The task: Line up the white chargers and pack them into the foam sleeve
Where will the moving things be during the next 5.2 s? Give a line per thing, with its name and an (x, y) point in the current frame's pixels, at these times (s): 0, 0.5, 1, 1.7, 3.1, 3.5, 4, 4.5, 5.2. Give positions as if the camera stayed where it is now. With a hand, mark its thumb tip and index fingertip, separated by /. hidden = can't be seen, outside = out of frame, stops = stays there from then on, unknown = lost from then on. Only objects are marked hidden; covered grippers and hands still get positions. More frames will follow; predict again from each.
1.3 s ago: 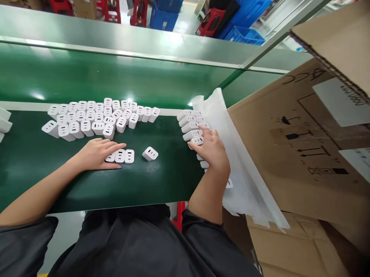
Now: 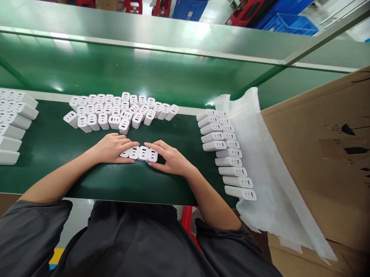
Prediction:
white charger: (153, 155) (152, 155) (152, 152) (216, 155) (210, 159) (210, 159) (210, 159) (210, 159) hidden
white charger: (143, 153) (143, 153) (152, 157) (152, 157) (152, 157) (152, 157) (144, 156) (142, 160) (63, 156)
row of white chargers: (129, 153) (130, 153) (132, 153) (130, 151) (126, 153) (126, 153) (132, 156) (136, 160) (54, 153)
left hand: (135, 160)/(136, 144) (135, 160)/(136, 145) (135, 160)/(137, 144) (135, 159)/(140, 142) (111, 157)/(130, 143) (121, 166)/(133, 144) (136, 167)/(136, 149) (141, 166)/(142, 151) (66, 157)/(62, 142)
right hand: (150, 163)/(144, 144) (149, 162)/(143, 146) (150, 160)/(155, 144) (211, 152)/(222, 151) (214, 156)/(210, 153) (183, 151)/(183, 140) (142, 164)/(140, 145) (140, 166)/(139, 146) (61, 162)/(37, 149)

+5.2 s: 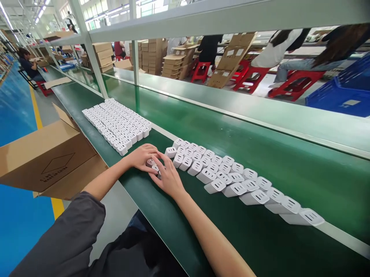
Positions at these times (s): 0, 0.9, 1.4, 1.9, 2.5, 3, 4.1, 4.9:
white charger: (158, 171) (142, 157) (134, 151) (136, 149) (136, 148) (133, 144) (132, 144) hidden
row of white chargers: (153, 164) (125, 144) (125, 144) (124, 146) (124, 145) (123, 145) (124, 145) hidden
left hand: (156, 172)/(158, 159) (125, 143)/(124, 138) (124, 143)/(124, 139) (125, 143)/(126, 141) (128, 143)/(128, 143) (126, 143)/(127, 141) (134, 146)/(131, 143) (185, 191)/(194, 170)
right hand: (152, 172)/(152, 157) (129, 150)/(129, 145) (135, 142)/(130, 134) (135, 154)/(135, 145) (134, 154)/(136, 145) (131, 149)/(134, 143) (168, 161)/(166, 149) (207, 207)/(204, 190)

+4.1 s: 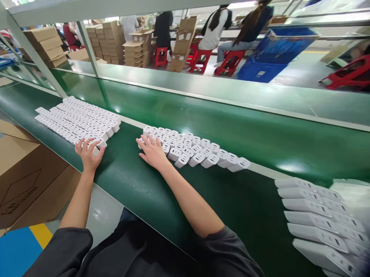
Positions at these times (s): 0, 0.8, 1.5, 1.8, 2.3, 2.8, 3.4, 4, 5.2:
row of white chargers: hidden (157, 164) (163, 169) (164, 168) (166, 168) (172, 174) (168, 174) (171, 174) (173, 174)
left hand: (104, 146)/(100, 143) (159, 174)/(162, 154) (166, 180)/(177, 158) (165, 178)/(177, 156) (169, 180)/(180, 159) (173, 183)/(181, 167) (170, 183)/(179, 166) (176, 183)/(177, 169) (178, 195)/(191, 187)
right hand: (140, 152)/(136, 140) (176, 182)/(172, 168) (190, 184)/(188, 175) (189, 186)/(188, 174) (178, 189)/(175, 172) (189, 191)/(185, 178) (191, 191)/(181, 178) (191, 191)/(188, 175) (227, 215)/(211, 200)

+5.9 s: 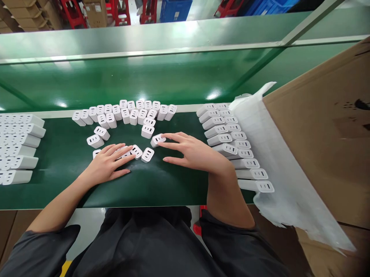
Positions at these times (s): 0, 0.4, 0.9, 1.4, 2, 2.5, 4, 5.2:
white charger: (158, 140) (168, 160) (166, 156) (155, 159) (154, 159) (155, 159) (165, 152) (165, 152)
white charger: (148, 155) (148, 155) (148, 155) (146, 155) (145, 157) (146, 156) (144, 158) (163, 168)
white charger: (136, 152) (136, 151) (137, 151) (136, 155) (135, 159) (143, 159) stops
left hand: (128, 168)/(136, 155) (127, 168)/(135, 156) (127, 168)/(136, 156) (126, 169)/(134, 160) (126, 171)/(134, 161) (127, 168)/(131, 152) (123, 169)/(124, 148) (106, 170)/(111, 153)
right hand: (164, 159)/(157, 146) (168, 163)/(157, 155) (167, 163)/(159, 152) (151, 166)/(143, 147) (146, 167)/(143, 149) (144, 165)/(145, 150) (145, 177)/(139, 163) (163, 170)/(163, 163)

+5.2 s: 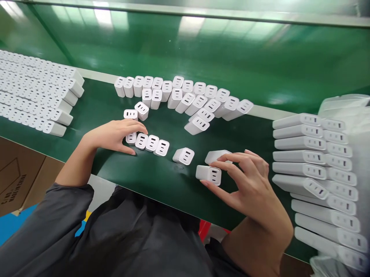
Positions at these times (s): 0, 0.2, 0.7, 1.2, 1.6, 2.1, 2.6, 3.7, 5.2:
white charger: (219, 158) (219, 158) (219, 158) (218, 162) (216, 187) (212, 188) (221, 198) (365, 241) (314, 230)
white charger: (209, 175) (208, 174) (212, 174) (216, 176) (201, 179) (202, 186) (210, 192) (361, 230) (317, 215)
white charger: (141, 141) (140, 142) (143, 163) (178, 172) (178, 176) (186, 183) (191, 177) (352, 210) (321, 199)
white charger: (184, 156) (184, 156) (184, 156) (184, 156) (184, 156) (184, 156) (184, 156) (184, 156) (171, 150)
left hand: (136, 151)/(145, 134) (135, 151)/(143, 137) (137, 166)/(146, 155) (162, 179)/(175, 159) (166, 177)/(175, 165) (179, 186)/(190, 168) (178, 175)/(187, 162) (171, 188)/(192, 189) (145, 149)/(156, 137)
right hand: (205, 176)/(209, 168) (204, 175)/(207, 165) (197, 176)/(203, 154) (203, 181)/(207, 156) (197, 184)/(200, 174) (199, 192)/(203, 169) (190, 195)/(200, 170) (301, 196)/(343, 200) (162, 156)/(165, 136)

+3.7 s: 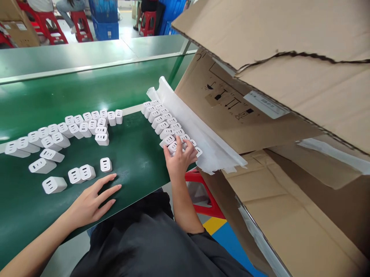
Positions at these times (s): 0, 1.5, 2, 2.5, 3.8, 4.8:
white charger: (180, 149) (160, 161) hidden hidden hidden hidden
white charger: (173, 147) (157, 153) hidden hidden hidden hidden
white charger: (167, 142) (153, 146) hidden hidden hidden hidden
white charger: (106, 165) (98, 171) (81, 184) hidden outside outside
row of white chargers: (76, 175) (73, 181) (57, 196) hidden outside outside
left hand: (111, 198)/(121, 186) (76, 187)/(80, 171) (50, 188)/(48, 173) (60, 186)/(49, 180) (63, 177)/(59, 171) (65, 174)/(64, 168)
right hand: (166, 146)/(175, 137) (92, 181)/(85, 166) (79, 189)/(59, 189) unknown

